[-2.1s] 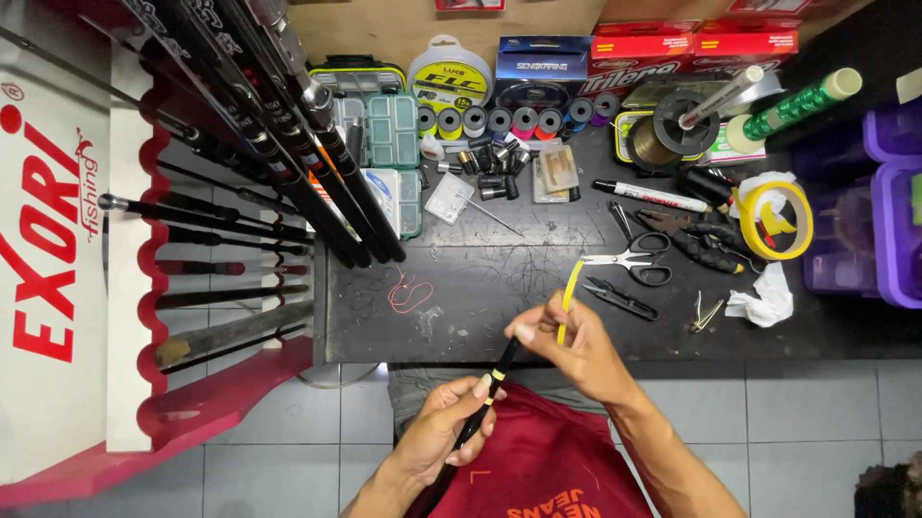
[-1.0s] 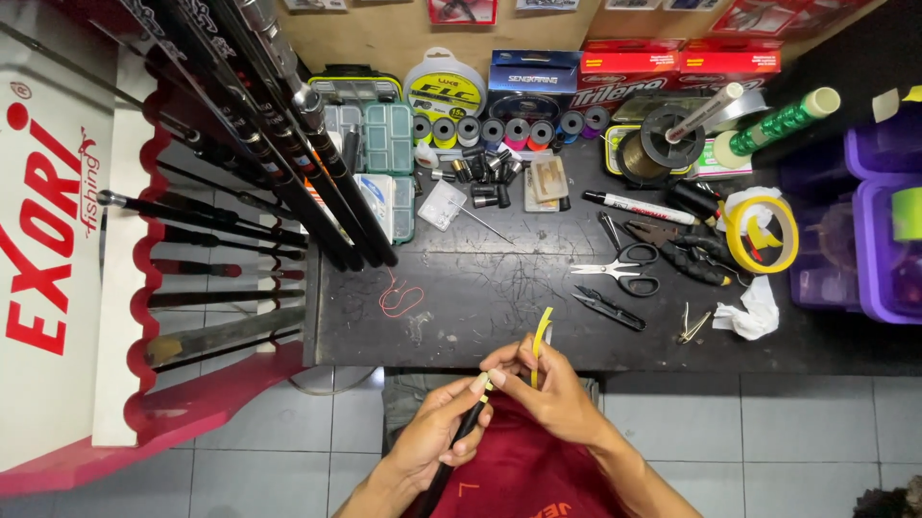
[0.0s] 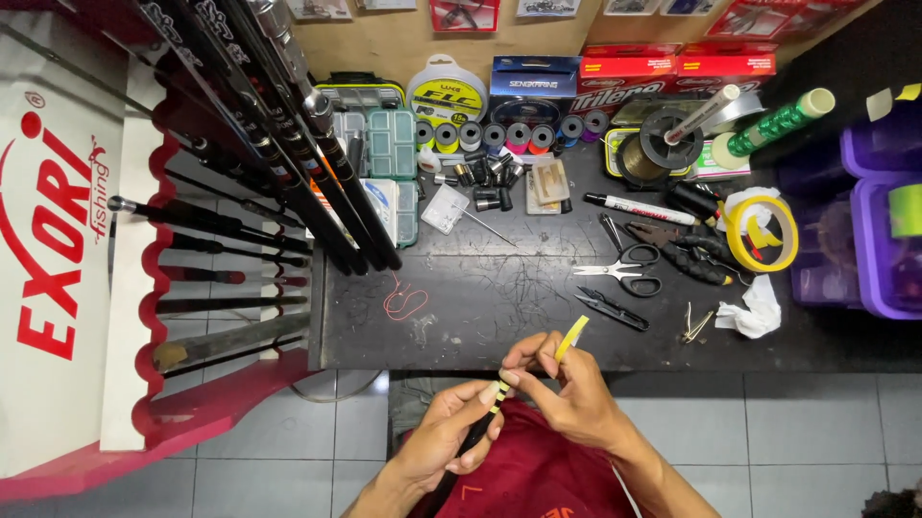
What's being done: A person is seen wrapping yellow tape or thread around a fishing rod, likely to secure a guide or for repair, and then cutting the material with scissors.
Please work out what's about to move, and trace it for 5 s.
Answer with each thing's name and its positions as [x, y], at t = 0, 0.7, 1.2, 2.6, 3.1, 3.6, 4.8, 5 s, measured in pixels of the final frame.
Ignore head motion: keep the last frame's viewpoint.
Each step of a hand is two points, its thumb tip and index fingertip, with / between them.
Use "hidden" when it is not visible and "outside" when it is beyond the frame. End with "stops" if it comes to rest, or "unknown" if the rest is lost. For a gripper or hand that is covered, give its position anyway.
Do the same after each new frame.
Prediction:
black telescopic fishing rod with yellow bands: [471, 437] [477, 437] [478, 434] [484, 432] [492, 405] [494, 393] [482, 387] [482, 385]
strip of yellow tape: [569, 340] [572, 331] [576, 331] [606, 306] [606, 284] [592, 285] [554, 330] [553, 328]
left hand: [493, 391]/[518, 391] [503, 380]/[518, 394] [505, 375]/[517, 392] [507, 381]/[527, 385] [483, 393]/[458, 435] [531, 335]/[527, 319] [515, 340]/[514, 310] [516, 343]/[510, 300]
right hand: [514, 374]/[556, 379] [521, 369]/[560, 360] [526, 368]/[564, 362] [552, 322]/[588, 328] [556, 290]/[587, 300] [544, 298]/[571, 303] [553, 332]/[538, 333] [549, 327]/[534, 328]

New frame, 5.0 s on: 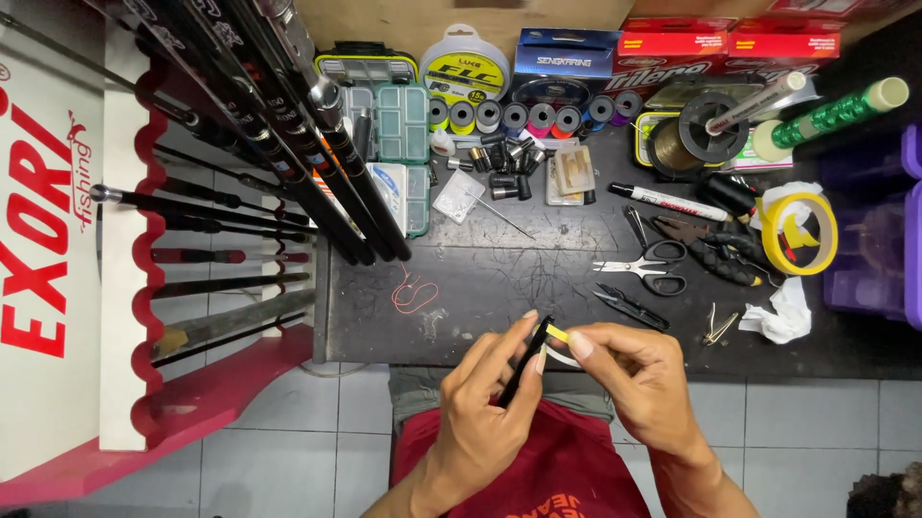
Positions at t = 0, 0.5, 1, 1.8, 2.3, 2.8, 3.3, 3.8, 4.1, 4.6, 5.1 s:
black telescopic fishing rod with yellow bands: [500, 406] [503, 411] [506, 414] [488, 415] [486, 437] [487, 441] [482, 440] [485, 450] [488, 452] [490, 451] [502, 441]
strip of yellow tape: [576, 342] [578, 347] [580, 350] [594, 361] [596, 356] [597, 362] [595, 363] [592, 370] [591, 373] [587, 375] [577, 360]
left hand: [538, 360]/[533, 315] [542, 366]/[542, 328] [542, 369]/[545, 334] [527, 361]/[525, 328] [529, 380]/[532, 337] [516, 375]/[546, 349] [524, 375]/[536, 335] [534, 389]/[531, 378] [531, 387]/[549, 393] [539, 365]/[542, 401] [523, 333]/[531, 332]
right hand: [573, 342]/[555, 340] [574, 344]/[554, 344] [574, 348]/[555, 349] [640, 387]/[617, 390] [623, 366]/[613, 373] [620, 371]/[610, 377] [635, 379]/[625, 388] [615, 380]/[609, 387] [608, 381]/[601, 383] [597, 384]/[590, 385] [564, 367]/[553, 324]

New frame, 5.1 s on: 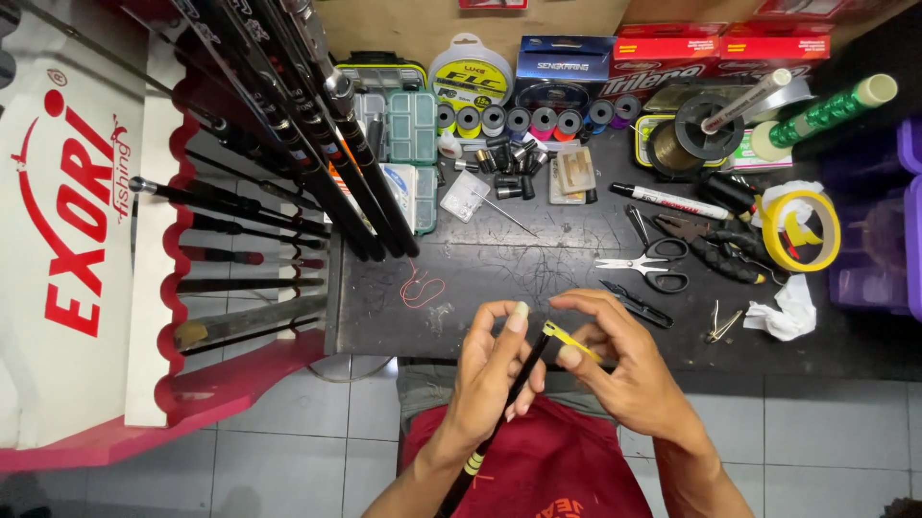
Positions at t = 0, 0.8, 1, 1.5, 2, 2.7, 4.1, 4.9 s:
black telescopic fishing rod with yellow bands: [500, 419] [504, 417] [509, 411] [529, 387] [528, 385] [510, 397] [478, 432] [522, 399]
strip of yellow tape: [573, 342] [559, 314] [552, 294] [618, 236] [603, 255] [573, 304] [538, 350] [608, 312]
left hand: [521, 314]/[530, 316] [523, 311]/[513, 296] [498, 309]/[516, 321] [519, 390]/[534, 408] [516, 389]/[541, 400] [514, 381]/[547, 378] [523, 376]/[560, 385] [530, 358]/[533, 407]
right hand: [561, 349]/[551, 309] [541, 336]/[527, 364] [555, 320]/[539, 350] [623, 258]/[598, 290] [605, 281]/[573, 303] [602, 296]/[576, 292] [555, 366]/[537, 361] [601, 283]/[588, 286]

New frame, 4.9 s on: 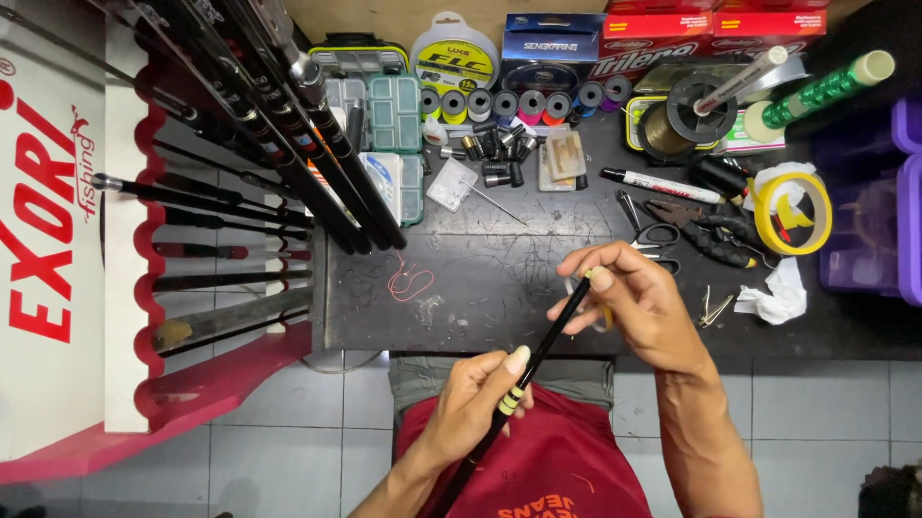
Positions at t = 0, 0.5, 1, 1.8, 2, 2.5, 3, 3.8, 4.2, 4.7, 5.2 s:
black telescopic fishing rod with yellow bands: [513, 396] [496, 394] [491, 394] [486, 398] [483, 396] [483, 380] [484, 376] [477, 381] [480, 383] stops
strip of yellow tape: [599, 305] [586, 279] [526, 283] [577, 322] [573, 325] [577, 304] [575, 303] [569, 310] [570, 303] [578, 311] [569, 312]
left hand: [520, 353]/[524, 402] [551, 328]/[541, 321] [544, 328]/[535, 320] [529, 338]/[532, 337] [525, 337]/[527, 332] [526, 326]/[534, 316] [527, 321]/[521, 319] [520, 325]/[517, 326] [518, 321]/[536, 333] [530, 323]/[526, 314] [520, 326]/[537, 334]
right hand: [592, 275]/[579, 278] [565, 288]/[553, 273] [769, 279]/[749, 256] [586, 337]/[572, 347] [596, 347]/[582, 356] [609, 320]/[600, 325] [609, 319]/[602, 319] [601, 331]/[597, 329] [597, 315]/[590, 309] [608, 331]/[601, 332] [595, 321]/[589, 314]

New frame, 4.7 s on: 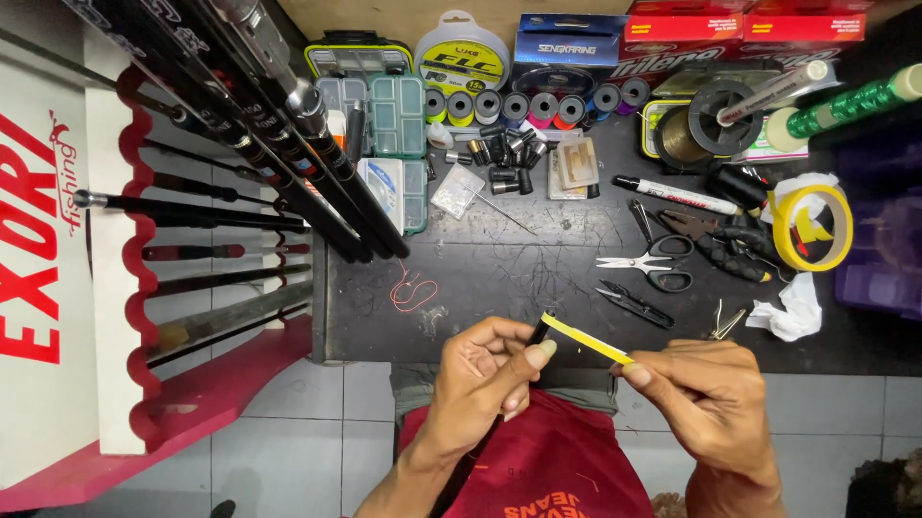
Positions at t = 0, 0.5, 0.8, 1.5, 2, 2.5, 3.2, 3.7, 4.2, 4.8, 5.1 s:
black telescopic fishing rod with yellow bands: [490, 420] [491, 428] [488, 434] [484, 434] [488, 431] [478, 430] [473, 434] [477, 441] [478, 437] [479, 434] [483, 431]
strip of yellow tape: [594, 344] [583, 343] [581, 345] [584, 346] [583, 343] [550, 335] [562, 340] [568, 346] [563, 338] [576, 333] [619, 297]
small black thread snips: [635, 304] [635, 304] [635, 304] [635, 304] [635, 304] [635, 304] [653, 295] [585, 326] [593, 309] [638, 327] [638, 327]
left hand: [542, 355]/[538, 343] [533, 361]/[550, 368] [531, 361]/[550, 384] [540, 346]/[551, 349] [545, 340]/[546, 342] [547, 339]/[546, 344] [546, 346]/[544, 344] [555, 353]/[552, 350] [555, 350]/[547, 353] [532, 324]/[559, 334] [500, 311]/[535, 297]
right hand: [626, 368]/[618, 367] [611, 355]/[605, 346] [603, 352]/[592, 342] [597, 350]/[581, 338] [588, 337]/[571, 339] [670, 301]/[661, 292] [655, 314]/[661, 293] [581, 339]/[628, 324] [598, 323]/[624, 296] [595, 347]/[568, 316] [577, 326]/[578, 332]

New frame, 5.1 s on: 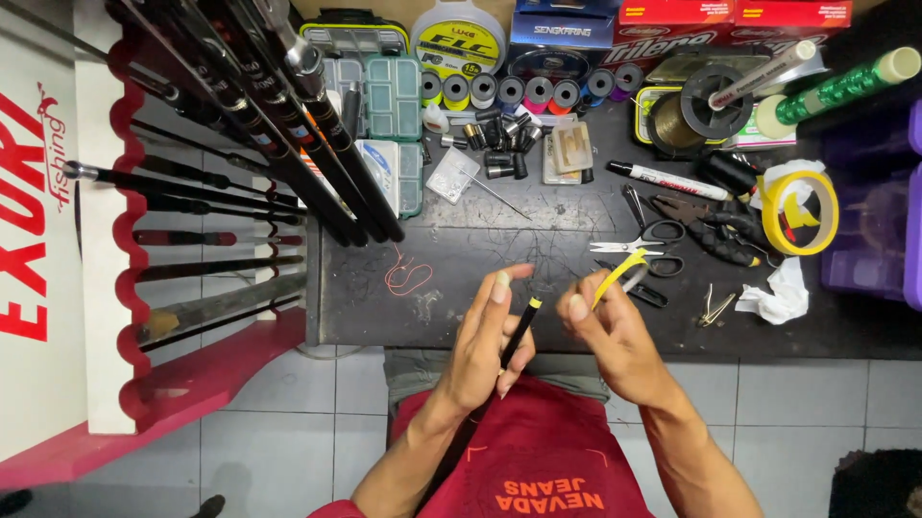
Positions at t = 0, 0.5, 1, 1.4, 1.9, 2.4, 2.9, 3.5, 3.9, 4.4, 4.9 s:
black telescopic fishing rod with yellow bands: [480, 404] [493, 391] [505, 391] [483, 425] [486, 432] [476, 429] [458, 432] [473, 424] [476, 433] [497, 396] [497, 410]
strip of yellow tape: [615, 275] [627, 237] [660, 227] [620, 292] [624, 303] [602, 303] [547, 308] [615, 291] [632, 302] [650, 254] [634, 262]
left hand: [499, 284]/[533, 274] [495, 287]/[536, 303] [525, 360]/[544, 336] [512, 383]/[537, 346] [513, 394]/[544, 361] [505, 380]/[531, 348] [488, 365]/[503, 341] [503, 383]/[531, 350] [504, 397]/[535, 366] [487, 412]/[509, 379] [545, 348]/[531, 324]
right hand: [573, 303]/[574, 309] [578, 248]/[604, 257] [607, 243]/[642, 250] [557, 349]/[607, 331] [556, 365]/[610, 351] [545, 342]/[585, 343] [510, 329]/[540, 340] [553, 329]/[601, 330] [560, 345]/[613, 341] [590, 271]/[629, 281] [576, 282]/[616, 289]

